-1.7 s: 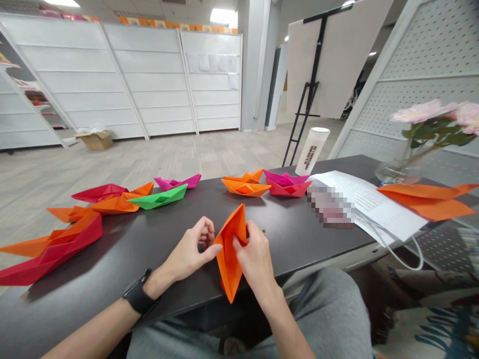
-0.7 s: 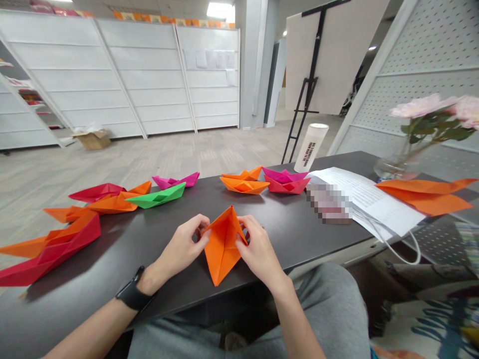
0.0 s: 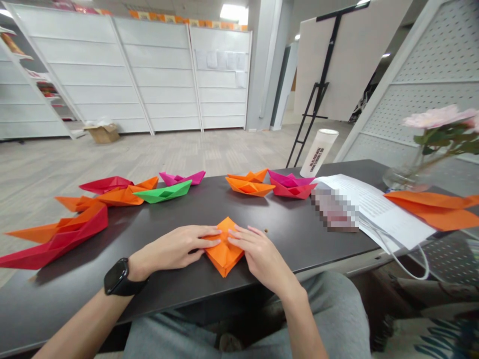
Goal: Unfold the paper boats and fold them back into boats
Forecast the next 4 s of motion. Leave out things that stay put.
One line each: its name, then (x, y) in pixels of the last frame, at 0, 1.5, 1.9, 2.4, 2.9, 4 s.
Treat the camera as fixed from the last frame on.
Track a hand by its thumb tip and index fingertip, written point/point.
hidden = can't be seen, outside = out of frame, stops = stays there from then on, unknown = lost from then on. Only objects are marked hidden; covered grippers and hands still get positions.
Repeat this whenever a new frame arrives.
left hand: (202, 250)/(224, 246) (214, 258)/(232, 242) (212, 250)/(223, 230) (203, 246)/(215, 251) (202, 247)/(215, 250) (207, 241)/(211, 244)
right hand: (249, 250)/(224, 242) (235, 264)/(223, 240) (253, 242)/(245, 228) (253, 235)/(245, 238) (253, 238)/(245, 237) (252, 233)/(247, 237)

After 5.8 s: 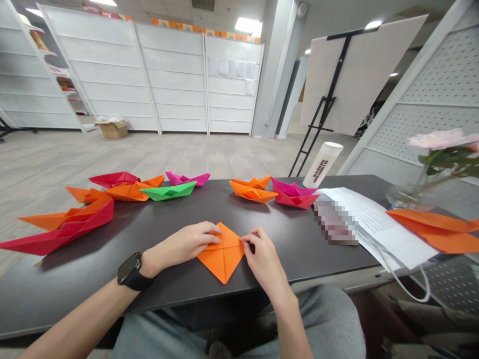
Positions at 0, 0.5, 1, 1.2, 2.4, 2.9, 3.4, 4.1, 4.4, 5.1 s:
orange paper boat: (222, 252) (223, 252) (222, 249) (223, 246) (217, 246) (222, 248) (226, 239) (227, 237) stops
left hand: (207, 241)/(221, 245) (209, 249)/(221, 251) (200, 255)/(208, 247) (208, 251)/(215, 241) (209, 236)/(205, 230) (201, 249)/(208, 248) (208, 242)/(214, 233) (205, 259)/(218, 254) (197, 254)/(204, 254) (210, 234)/(215, 231)
right hand: (250, 241)/(240, 243) (240, 260)/(232, 241) (247, 256)/(240, 245) (247, 249)/(239, 241) (230, 248)/(215, 233) (244, 259)/(232, 245) (244, 241)/(236, 240) (250, 266)/(241, 247) (246, 257)/(242, 258) (241, 248)/(236, 244)

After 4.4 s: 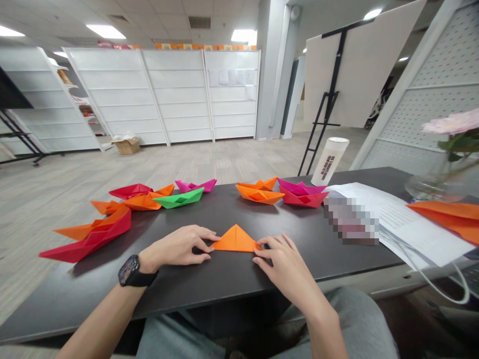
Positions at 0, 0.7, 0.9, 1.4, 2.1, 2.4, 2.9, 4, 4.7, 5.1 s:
orange paper boat: (236, 240) (235, 237) (234, 230) (232, 233) (229, 240) (233, 241) (234, 244) (236, 246) (236, 248) (239, 251)
left hand: (208, 257)/(215, 257) (219, 237)/(224, 234) (220, 226)/(210, 219) (223, 233)/(218, 239) (224, 243)/(220, 238) (226, 242)/(222, 240) (219, 240)/(233, 238) (220, 284)/(240, 265) (216, 282)/(237, 269) (229, 253)/(234, 236)
right hand: (256, 259)/(251, 260) (250, 250)/(245, 246) (252, 239)/(244, 241) (242, 245)/(244, 235) (231, 246)/(235, 232) (239, 245)/(240, 227) (253, 241)/(238, 238) (245, 264)/(237, 258) (251, 265)/(240, 258) (252, 261)/(243, 267)

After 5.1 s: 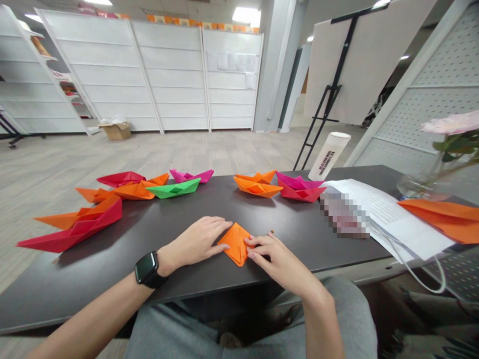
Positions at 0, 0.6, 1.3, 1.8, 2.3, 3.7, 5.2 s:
orange paper boat: (236, 243) (235, 241) (234, 237) (234, 239) (234, 243) (243, 235) (245, 213)
left hand: (226, 245)/(231, 228) (233, 238)/(233, 224) (231, 230)/(228, 220) (230, 232)/(227, 222) (229, 236)/(226, 223) (227, 215)/(223, 212) (229, 217)/(223, 200)
right hand: (249, 253)/(240, 259) (249, 240)/(241, 240) (248, 234)/(240, 237) (249, 234)/(238, 241) (248, 238)/(237, 246) (267, 223)/(267, 218) (267, 219)/(273, 223)

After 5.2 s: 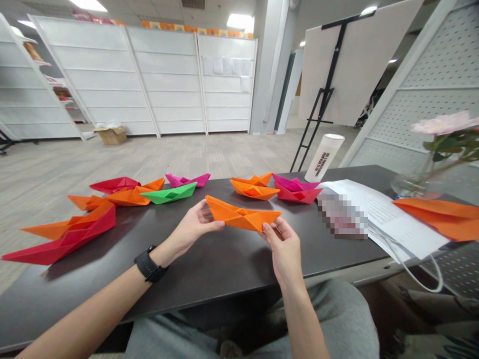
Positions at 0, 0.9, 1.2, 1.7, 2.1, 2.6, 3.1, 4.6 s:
orange paper boat: (242, 216) (240, 227) (242, 224) (253, 219) (264, 229) (246, 214) (264, 208) (258, 205)
left hand: (226, 222)/(219, 204) (232, 233)/(231, 224) (230, 223)/(229, 218) (223, 209)/(225, 213) (238, 236)/(235, 225) (221, 209)/(216, 211) (240, 207)/(233, 198) (182, 200)/(176, 193)
right hand: (264, 222)/(270, 226) (246, 232)/(249, 222) (253, 227)/(254, 223) (274, 220)/(264, 217) (253, 232)/(250, 226) (284, 218)/(276, 223) (269, 211)/(268, 196) (275, 204)/(274, 198)

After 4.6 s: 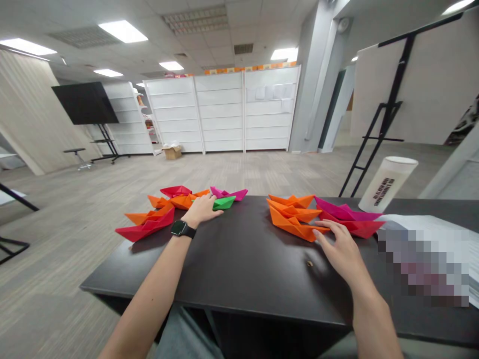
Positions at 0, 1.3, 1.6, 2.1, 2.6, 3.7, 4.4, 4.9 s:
green paper boat: (222, 203) (264, 227) (268, 227) (266, 226) (262, 237) (264, 246) (268, 242) (268, 221)
left hand: (223, 212)/(219, 205) (262, 220)/(264, 229) (268, 237)/(262, 237) (259, 210)/(252, 208) (259, 223)/(253, 215) (263, 234)/(268, 215) (261, 235)/(269, 216) (261, 215)/(257, 207)
right hand: (317, 231)/(316, 224) (268, 234)/(282, 214) (256, 240)/(278, 214) (281, 231)/(272, 233) (269, 238)/(270, 227) (273, 237)/(275, 236) (283, 229)/(274, 223) (266, 254)/(266, 237)

